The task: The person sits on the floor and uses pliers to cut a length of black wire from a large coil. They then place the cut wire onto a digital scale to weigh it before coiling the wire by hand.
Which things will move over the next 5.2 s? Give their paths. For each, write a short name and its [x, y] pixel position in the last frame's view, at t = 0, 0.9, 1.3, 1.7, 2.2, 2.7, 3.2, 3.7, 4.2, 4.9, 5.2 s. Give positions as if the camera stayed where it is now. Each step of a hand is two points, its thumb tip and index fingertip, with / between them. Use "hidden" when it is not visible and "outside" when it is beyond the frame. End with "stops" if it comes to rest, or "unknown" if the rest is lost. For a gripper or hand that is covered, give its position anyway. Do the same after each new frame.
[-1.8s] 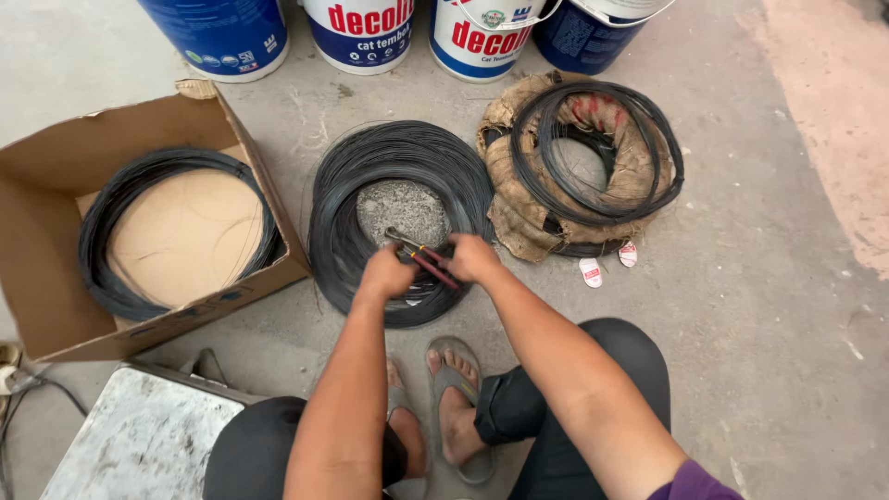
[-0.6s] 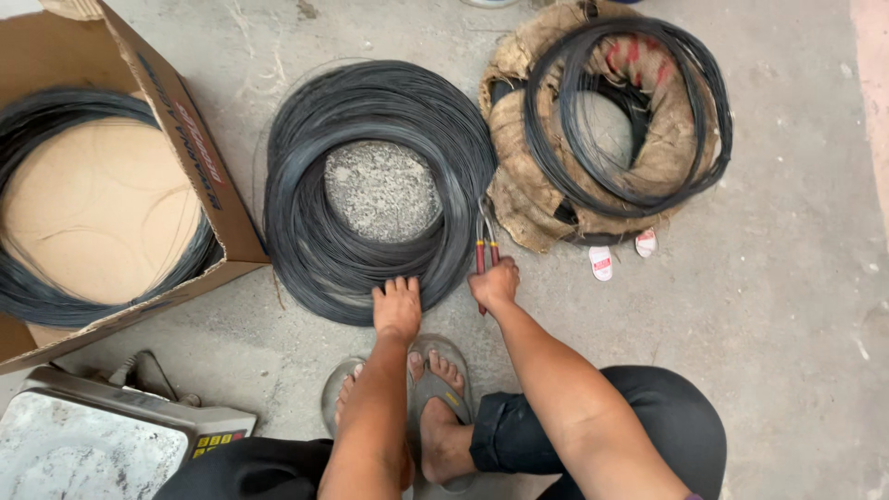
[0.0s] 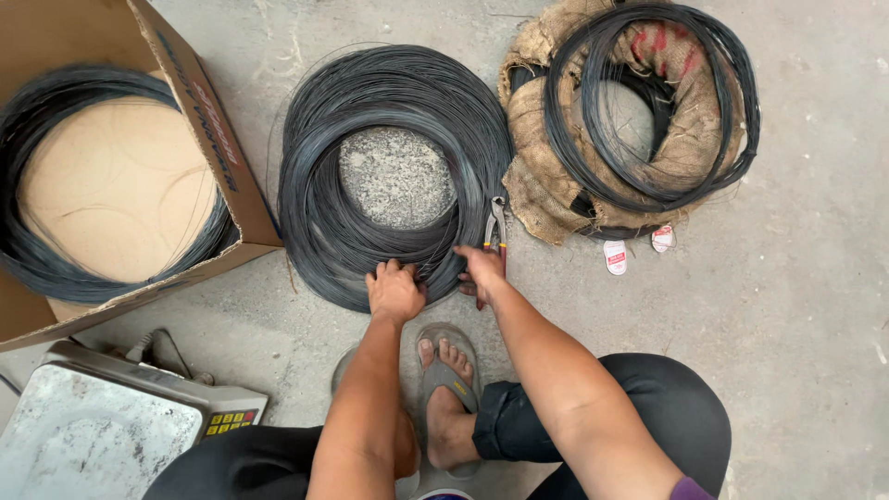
small black wire bundle: [389, 208] [389, 210] [388, 212] [390, 216] [387, 215] [394, 208] [330, 187] [370, 200] [444, 190] [426, 201] [417, 195]
left hand: [423, 287]/[414, 276] [428, 290]/[429, 272] [438, 290]/[438, 285] [441, 292]/[442, 281] [456, 300]/[433, 282] [457, 283]/[438, 264] [389, 247]/[389, 245] [434, 295]/[425, 304] [534, 333]/[511, 338] [483, 263]/[479, 291] [472, 198]/[468, 252]
right hand: [453, 246]/[471, 256] [463, 252]/[472, 256] [462, 257]/[475, 255] [464, 252]/[475, 250] [440, 238]/[443, 244] [448, 217]/[446, 229] [364, 130]/[376, 191] [405, 157]/[424, 203] [473, 191]/[515, 209] [479, 152]/[447, 178] [407, 339]/[394, 292]

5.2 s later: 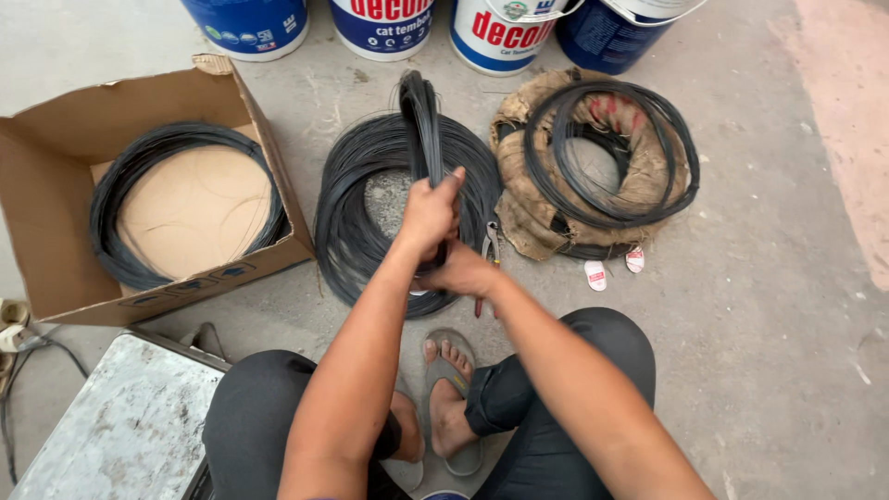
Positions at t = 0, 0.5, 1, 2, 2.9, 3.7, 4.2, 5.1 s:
red-handled pliers: [490, 253] [490, 253] [490, 253] [495, 269] [467, 219] [434, 293] [444, 282] [457, 278]
small black wire bundle: [425, 174] [441, 200] [442, 196] [403, 154] [393, 139] [390, 138] [380, 129] [345, 143]
left hand: [460, 171]/[457, 204] [477, 218]/[470, 201] [473, 244]/[468, 264] [410, 171]/[416, 204] [405, 168]/[402, 198] [391, 142]/[392, 180] [377, 163]/[380, 195] [339, 168]/[345, 200]
right hand: [415, 289]/[406, 256] [430, 197]/[443, 203] [423, 183]/[435, 185] [490, 253]/[501, 244] [450, 211]/[455, 211] [426, 298]/[424, 288] [438, 286]/[438, 279] [446, 280]/[451, 273]

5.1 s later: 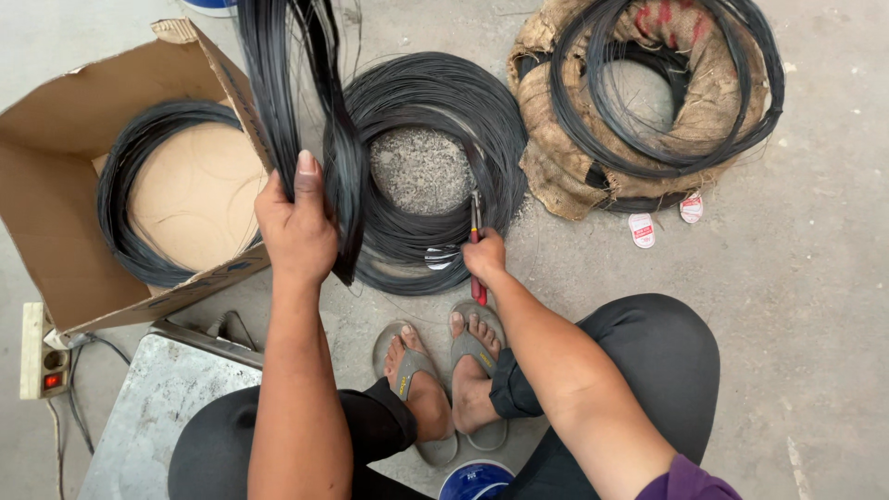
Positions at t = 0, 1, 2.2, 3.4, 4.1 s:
red-handled pliers: [478, 243] [441, 271] hidden [460, 240] [460, 240]
small black wire bundle: [306, 125] [354, 127] [418, 157] [383, 200] [428, 204]
left hand: [304, 158]/[318, 195] [357, 140]/[370, 182] [467, 217]/[460, 239] [357, 130]/[362, 163] [484, 243]/[481, 260]
right hand: [465, 248]/[471, 238] [439, 285]/[434, 276] [389, 100]/[432, 117] [383, 294]/[399, 312] [414, 128]/[437, 149]

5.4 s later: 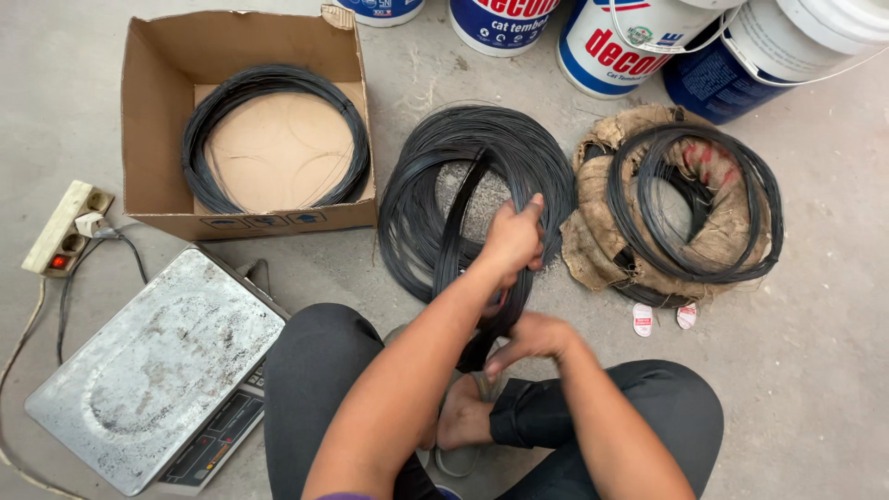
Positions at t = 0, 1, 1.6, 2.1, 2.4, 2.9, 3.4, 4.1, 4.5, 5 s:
small black wire bundle: [489, 257] [536, 235] [509, 239] [505, 231] [521, 251] [515, 273] [497, 243] [508, 268] [525, 287] [542, 256]
left hand: [537, 195]/[539, 212] [591, 306]/[585, 296] [556, 181]/[550, 204] [545, 218]/[537, 246] [571, 287]/[558, 304] [562, 171]/[542, 189] [514, 162]/[509, 174] [520, 224]/[495, 238] [562, 316]/[530, 292] [508, 221]/[500, 207]
right hand: [482, 376]/[455, 332] [579, 180]/[575, 215] [488, 280]/[486, 297] [525, 294]/[515, 243] [529, 210]/[540, 218] [510, 252]/[515, 276] [461, 315]/[471, 341] [512, 273]/[492, 240] [531, 201]/[529, 232] [527, 239]/[552, 255]

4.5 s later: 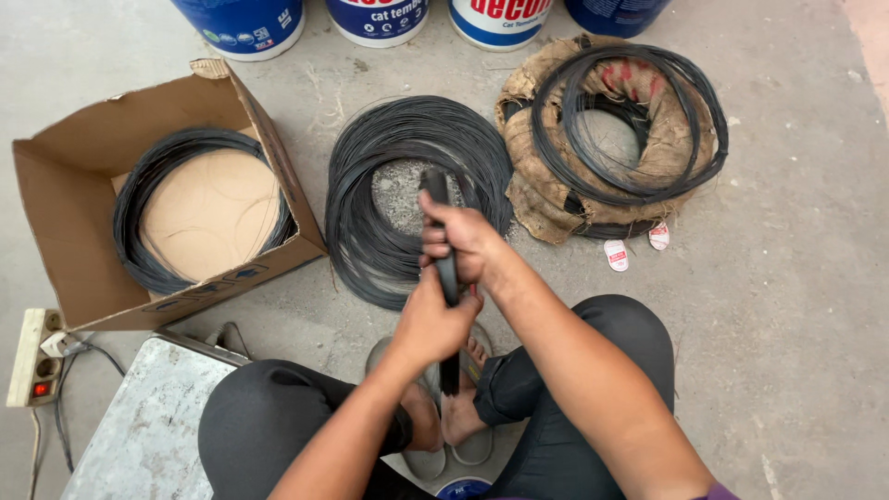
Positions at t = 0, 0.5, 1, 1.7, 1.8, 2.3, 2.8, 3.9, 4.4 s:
small black wire bundle: [443, 278] [443, 245] [452, 236] [452, 239] [453, 237] [471, 225] [506, 204] [422, 245] [418, 243]
left hand: [482, 296]/[452, 281] [407, 219]/[399, 206] [361, 182]/[350, 178] [360, 179]/[365, 175] [318, 173]/[320, 169] [303, 201]/[305, 196] [312, 207]/[312, 208] [437, 169]/[437, 175] [412, 215]/[369, 174]
right hand: [421, 192]/[432, 222] [423, 233]/[452, 241] [459, 231]/[492, 245] [455, 220]/[480, 237] [462, 218]/[485, 233] [492, 180]/[509, 208] [527, 157]/[537, 190] [408, 298]/[406, 324] [394, 360]/[393, 341]

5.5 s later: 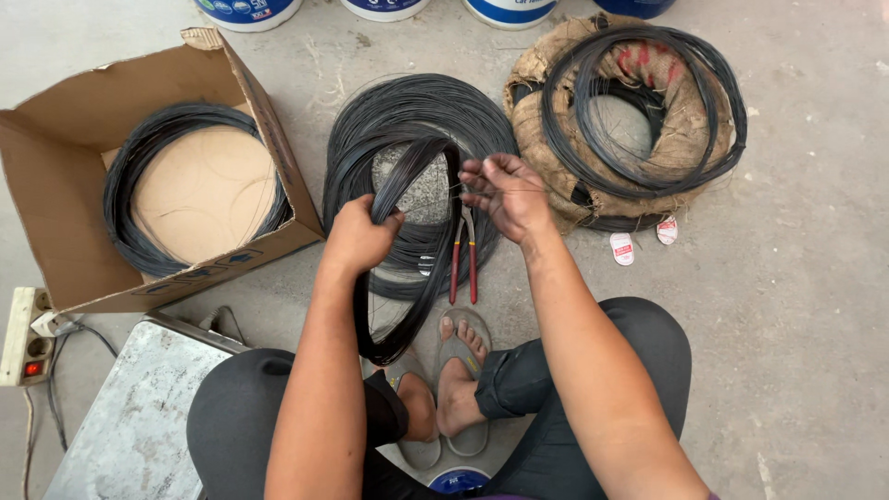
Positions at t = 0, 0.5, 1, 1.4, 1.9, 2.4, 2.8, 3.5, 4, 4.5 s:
small black wire bundle: [407, 247] [411, 249] [416, 253] [413, 256] [414, 253] [422, 258] [418, 259] [408, 233] [425, 231] [461, 241]
left hand: [397, 214]/[392, 214] [401, 217]/[395, 200] [424, 220]/[410, 225] [419, 220]/[414, 233] [409, 200]/[408, 234] [427, 210]/[418, 244] [422, 205]/[418, 243] [370, 268]/[368, 252] [432, 252]/[419, 243] [477, 243]/[469, 276]
right hand: [485, 162]/[488, 161] [466, 224]/[461, 229] [597, 129]/[581, 132] [555, 98]/[543, 102] [501, 148]/[521, 208] [472, 157]/[458, 169] [493, 231]/[503, 124] [457, 134]/[489, 164] [404, 181]/[428, 206] [444, 140]/[466, 124]

